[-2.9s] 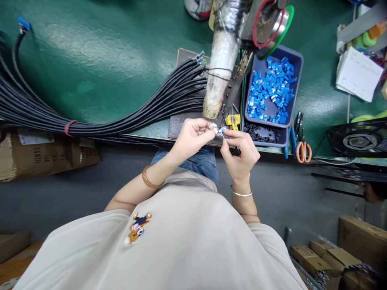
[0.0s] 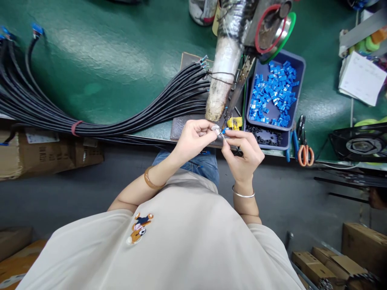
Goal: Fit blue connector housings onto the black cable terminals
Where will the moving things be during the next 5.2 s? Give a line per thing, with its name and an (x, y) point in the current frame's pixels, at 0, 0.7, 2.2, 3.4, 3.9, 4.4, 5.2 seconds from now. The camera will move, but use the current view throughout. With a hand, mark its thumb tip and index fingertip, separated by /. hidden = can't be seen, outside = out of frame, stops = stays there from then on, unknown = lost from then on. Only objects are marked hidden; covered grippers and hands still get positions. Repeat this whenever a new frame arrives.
thin silver solder wire: (225, 139) (225, 138) (224, 138) (232, 123) stops
left hand: (219, 134)/(220, 136) (220, 134)/(217, 137) (220, 135)/(219, 135) (221, 139)/(218, 142) (219, 142)/(217, 145) (218, 137)/(217, 141) (217, 136)/(220, 135)

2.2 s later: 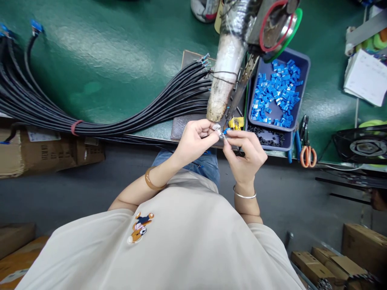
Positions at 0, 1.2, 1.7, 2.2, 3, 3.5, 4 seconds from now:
small blue connector housing: (225, 133) (225, 137) (223, 140) (225, 135) (226, 134) (227, 141) (223, 162)
thin silver solder wire: (225, 139) (234, 123) (234, 125) (234, 124) (233, 124) (237, 128) (267, 106)
left hand: (221, 135)/(220, 135) (222, 140)/(219, 143) (220, 143)/(218, 146) (219, 138)/(218, 141) (219, 137)/(222, 136) (221, 141)/(220, 147) (219, 165)/(217, 165)
right hand: (227, 142)/(226, 145) (229, 142)/(227, 143) (228, 143)/(226, 145) (227, 142)/(225, 145) (227, 139)/(225, 143) (235, 149)/(232, 152) (231, 134)/(241, 138)

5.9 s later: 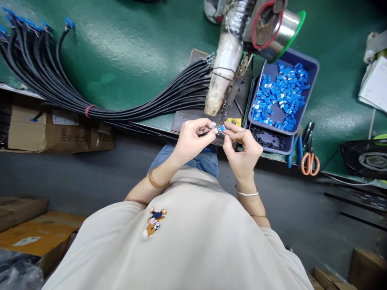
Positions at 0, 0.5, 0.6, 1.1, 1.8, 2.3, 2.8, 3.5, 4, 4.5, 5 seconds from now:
small blue connector housing: (221, 128) (221, 128) (221, 129) (222, 128) (222, 133) (223, 142) (224, 139) (222, 142) (223, 138) stops
left hand: (216, 132)/(215, 135) (216, 132)/(214, 136) (217, 134)/(214, 136) (216, 131)/(215, 135) (218, 135)/(215, 140) (215, 144)/(211, 151) (216, 143)/(214, 147) (217, 146)/(211, 151) (215, 142)/(213, 148) (216, 139)/(213, 144) (217, 141)/(215, 142)
right hand: (225, 138)/(228, 142) (225, 139)/(226, 144) (225, 140)/(226, 144) (225, 139)/(226, 142) (226, 141)/(226, 142) (226, 138)/(229, 143) (225, 143)/(222, 134) (224, 144)/(219, 136) (223, 148)/(218, 143) (223, 146)/(218, 137) (221, 141)/(221, 141)

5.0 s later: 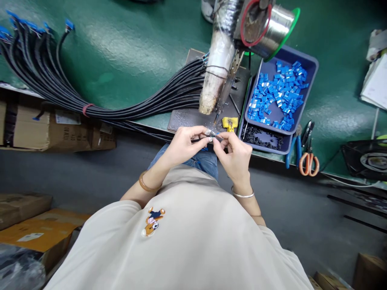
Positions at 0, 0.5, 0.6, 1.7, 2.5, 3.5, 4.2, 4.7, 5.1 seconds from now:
small blue connector housing: (218, 136) (216, 136) (216, 136) (217, 125) (215, 127) (216, 127) (214, 140) (214, 133) (216, 128)
black cable: (142, 129) (138, 130) (138, 130) (138, 128) (135, 127) (132, 126) (132, 129) (134, 128) (136, 127)
thin silver solder wire: (244, 118) (244, 117) (244, 117) (241, 110) (239, 113) (238, 113) (236, 112) (237, 117) (239, 116)
left hand: (212, 140)/(211, 141) (212, 141)/(211, 140) (211, 141)/(211, 142) (212, 128)/(212, 130) (211, 130)/(209, 135) (212, 131)/(210, 133) (208, 142)/(209, 144) (211, 137)/(208, 136) (214, 132)/(209, 131)

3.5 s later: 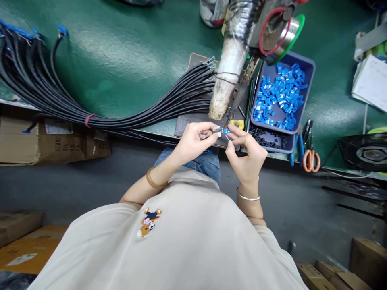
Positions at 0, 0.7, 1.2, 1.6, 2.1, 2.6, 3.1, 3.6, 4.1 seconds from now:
small blue connector housing: (226, 131) (225, 144) (224, 137) (226, 133) (228, 130) (228, 131) (227, 137) (221, 142) (226, 141)
left hand: (223, 135)/(220, 138) (219, 147)/(220, 148) (222, 141)/(218, 141) (225, 137)/(219, 136) (230, 134)/(222, 132) (229, 135)/(222, 133) (223, 142)/(219, 142) (220, 146)/(219, 145) (219, 146)/(219, 143)

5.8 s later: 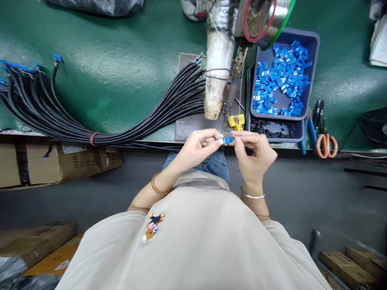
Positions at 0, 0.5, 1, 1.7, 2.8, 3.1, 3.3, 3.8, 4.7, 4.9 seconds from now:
small blue connector housing: (228, 140) (225, 151) hidden hidden hidden hidden hidden hidden hidden hidden
black cable: hidden hidden (143, 137) (148, 138) stops
thin silver solder wire: (249, 111) (291, 106) (282, 89) (249, 108) (238, 131) (232, 130) stops
left hand: (225, 141)/(222, 146) (202, 145)/(203, 145) (197, 121)/(197, 120) (215, 171)/(213, 175) (226, 146)/(216, 146) (221, 149)/(216, 148) (220, 147)/(216, 141) (221, 144)/(221, 143) (221, 146)/(223, 143) (220, 148)/(218, 140)
right hand: (236, 139)/(237, 140) (337, 155)/(320, 144) (287, 130)/(285, 128) (241, 145)/(238, 145) (234, 144)/(231, 143) (230, 143)/(228, 143) (233, 141)/(232, 142) (230, 139)/(227, 141) (229, 139)/(227, 143) (226, 142)/(228, 139)

